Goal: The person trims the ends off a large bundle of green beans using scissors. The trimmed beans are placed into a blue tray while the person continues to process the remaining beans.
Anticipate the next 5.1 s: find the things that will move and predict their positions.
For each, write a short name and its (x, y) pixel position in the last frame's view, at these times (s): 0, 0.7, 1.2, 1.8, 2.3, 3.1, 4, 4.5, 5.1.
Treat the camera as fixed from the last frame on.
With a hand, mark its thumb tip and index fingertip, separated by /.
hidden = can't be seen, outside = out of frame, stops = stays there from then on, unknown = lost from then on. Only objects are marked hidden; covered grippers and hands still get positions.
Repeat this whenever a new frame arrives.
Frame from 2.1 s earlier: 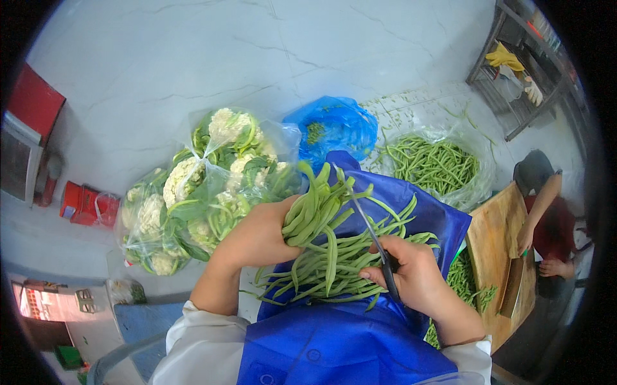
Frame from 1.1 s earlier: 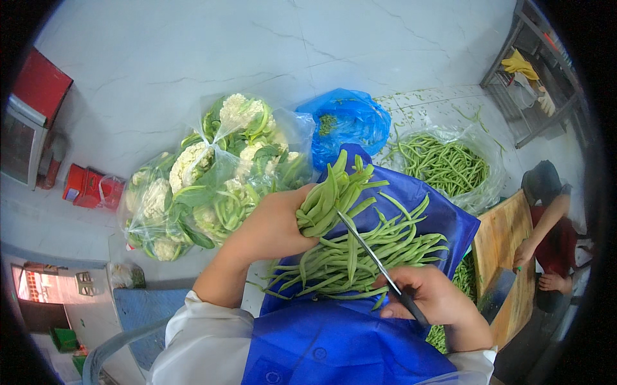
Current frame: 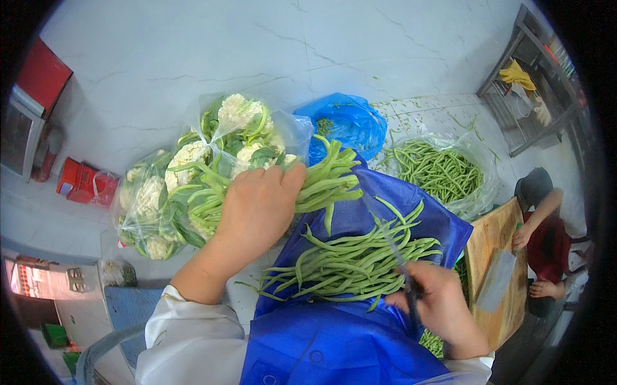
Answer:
black-handled scissors: (404, 270) (377, 260) (379, 265) (375, 261) (386, 256) (411, 246) (388, 261) (383, 241) (405, 268)
bundle of green beans: (280, 193) (282, 192) (289, 185) (291, 188) (290, 184) (305, 202) (328, 213) (318, 205) (320, 212)
left hand: (286, 192)/(293, 179) (288, 191)/(293, 182) (290, 184)/(304, 167) (290, 186)/(304, 168) (308, 202)/(296, 173) (309, 229)/(310, 189) (320, 249)/(330, 211) (326, 247)/(323, 197) (333, 254)/(333, 206)
right hand: (385, 303)/(398, 274) (365, 294)/(382, 274) (363, 294)/(366, 285) (359, 290)/(363, 286) (377, 280)/(400, 244) (401, 276)/(413, 246) (371, 299)/(382, 269) (373, 280)/(388, 238) (395, 291)/(407, 265)

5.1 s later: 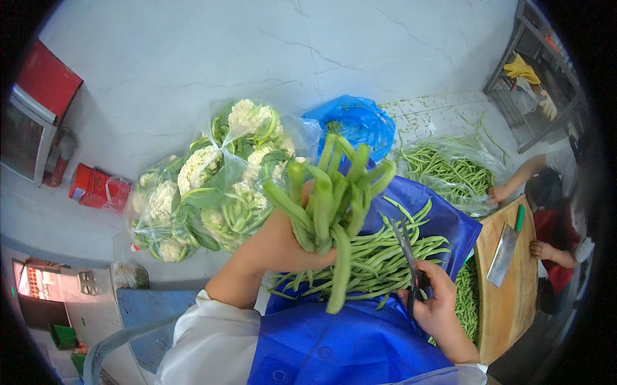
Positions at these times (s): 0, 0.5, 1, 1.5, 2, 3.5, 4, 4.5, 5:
black-handled scissors: (412, 267) hidden hidden hidden hidden (399, 270) stops
bundle of green beans: (328, 212) (418, 228) (414, 229) (419, 233) (425, 236) (443, 238) (443, 237) (476, 214) (466, 209)
left hand: (340, 252)/(340, 205) (403, 256)/(409, 215) (402, 249)/(408, 212) (404, 259)/(413, 216) (401, 269)/(408, 229) (403, 279)/(405, 244) (407, 277)/(417, 223) (444, 202)/(451, 180) (438, 161)/(441, 154)
right hand: (403, 290)/(415, 263) (395, 280)/(416, 219) (403, 252)/(412, 224) (413, 237)/(419, 221) (421, 234)/(437, 213) (451, 246)/(453, 234) (445, 257)/(441, 260) (493, 166)/(486, 174) (460, 175)/(449, 158)

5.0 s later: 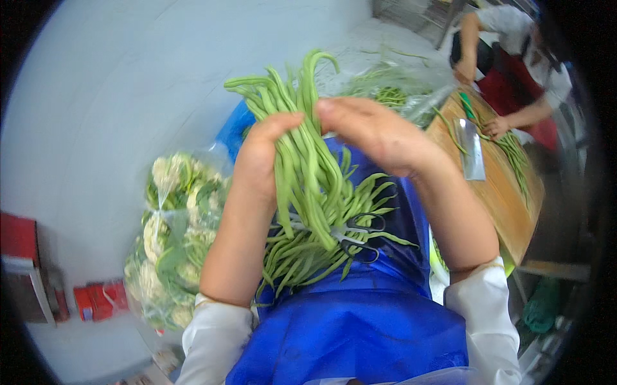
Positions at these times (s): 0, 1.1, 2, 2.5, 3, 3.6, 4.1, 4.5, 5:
black-handled scissors: (345, 234) (345, 234) (334, 230) (402, 188) (403, 184) (374, 207) (355, 223) (385, 219) hidden
bundle of green beans: (304, 154) (502, 197) (507, 203) stops
bundle of green beans: hidden (315, 231) (315, 231) (314, 231) (326, 229) (297, 221) (319, 218) (240, 193) (240, 181)
left hand: (292, 119)/(301, 108) (282, 152)/(259, 124) (276, 253)/(273, 246) (292, 240)/(286, 236) (338, 241)/(322, 190) (313, 222)/(313, 190) (325, 233)/(316, 187) (261, 196)/(253, 169) (249, 186)/(225, 154)
right hand: (316, 117)/(314, 105) (500, 195)/(513, 189) (365, 253)/(355, 232) (394, 215)/(403, 190) (394, 212)/(404, 186) (380, 240)/(383, 210) (362, 244)/(360, 219) (385, 250)/(392, 216) (360, 230)/(355, 209)

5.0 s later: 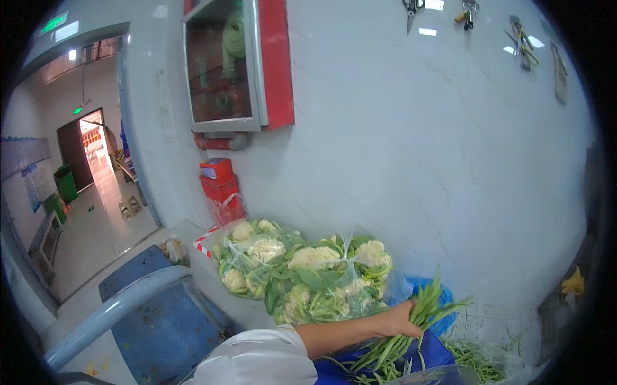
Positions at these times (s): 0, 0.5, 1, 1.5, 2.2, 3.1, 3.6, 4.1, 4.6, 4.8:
bundle of green beans: (413, 322) (442, 325) (411, 374) (425, 371) outside outside (405, 383) (409, 383) (412, 377) (416, 361)
left hand: (424, 331)/(431, 308) (452, 322)/(456, 315) outside/(435, 365) outside/(439, 381) outside outside outside/(423, 384) outside outside/(418, 383) outside/(415, 372)
right hand: outside outside outside/(424, 382) outside (471, 350)/(473, 337) outside/(434, 384) outside outside outside/(443, 382) (412, 375)/(429, 371)

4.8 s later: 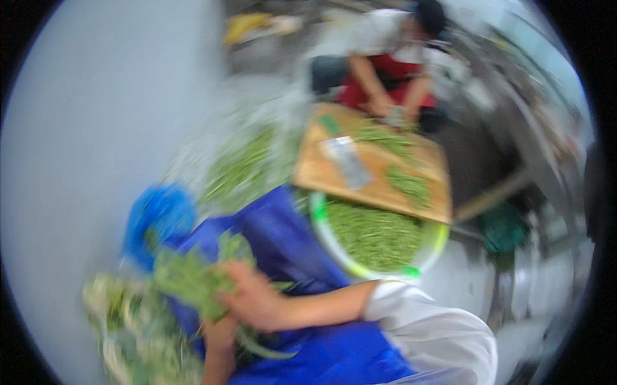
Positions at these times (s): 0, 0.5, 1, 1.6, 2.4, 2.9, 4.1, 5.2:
black-handled scissors: (208, 294) (208, 294) (208, 294) (267, 280) (215, 286) (200, 306) (242, 285) (235, 283)
bundle of green beans: (204, 279) (200, 293) (155, 306) (112, 318) (117, 303) (152, 293) (123, 292) (112, 310)
left hand: (242, 307)/(220, 280) (241, 303)/(219, 271) (202, 338)/(190, 300) (96, 314)/(107, 304) (108, 299)/(110, 282) (157, 296)/(161, 282) (153, 300)/(134, 290) (138, 326)/(117, 318)
right hand: (223, 294)/(217, 268) (206, 312)/(207, 281) (253, 280)/(234, 251) (294, 298)/(277, 275) (228, 325)/(205, 296) (213, 296)/(185, 292) (263, 334)/(232, 302) (249, 340)/(224, 302)

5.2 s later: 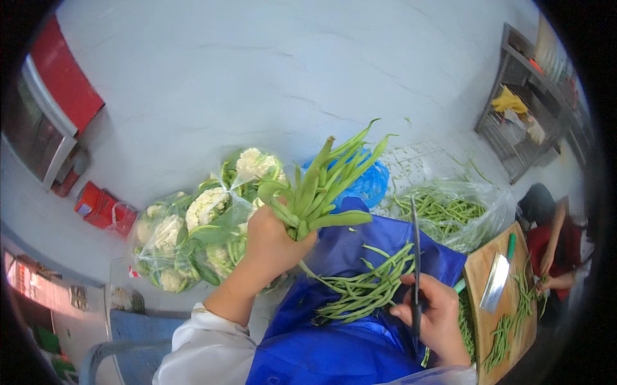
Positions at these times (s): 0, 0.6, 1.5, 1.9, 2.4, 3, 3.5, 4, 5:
black-handled scissors: (416, 281) (382, 260) (406, 272) (404, 262) (404, 261) (370, 272) (386, 277) (384, 267) (413, 280)
bundle of green beans: (310, 197) (308, 215) (293, 209) (294, 209) (299, 207) (316, 224) (316, 213) (325, 212) (335, 224)
left hand: (314, 227)/(307, 205) (298, 218)/(305, 194) (287, 206)/(295, 194) (292, 206)/(301, 191) (294, 201)/(299, 196) (323, 235)/(320, 221) (324, 208)/(328, 201) (320, 202)/(356, 179) (321, 237)/(328, 208)
right hand: (383, 320)/(401, 284) (375, 303)/(393, 269) (390, 310)/(411, 278) (397, 300)/(414, 276) (400, 296)/(419, 269) (366, 300)/(382, 275) (374, 298)/(385, 295) (372, 286)/(378, 290) (390, 308)/(412, 279)

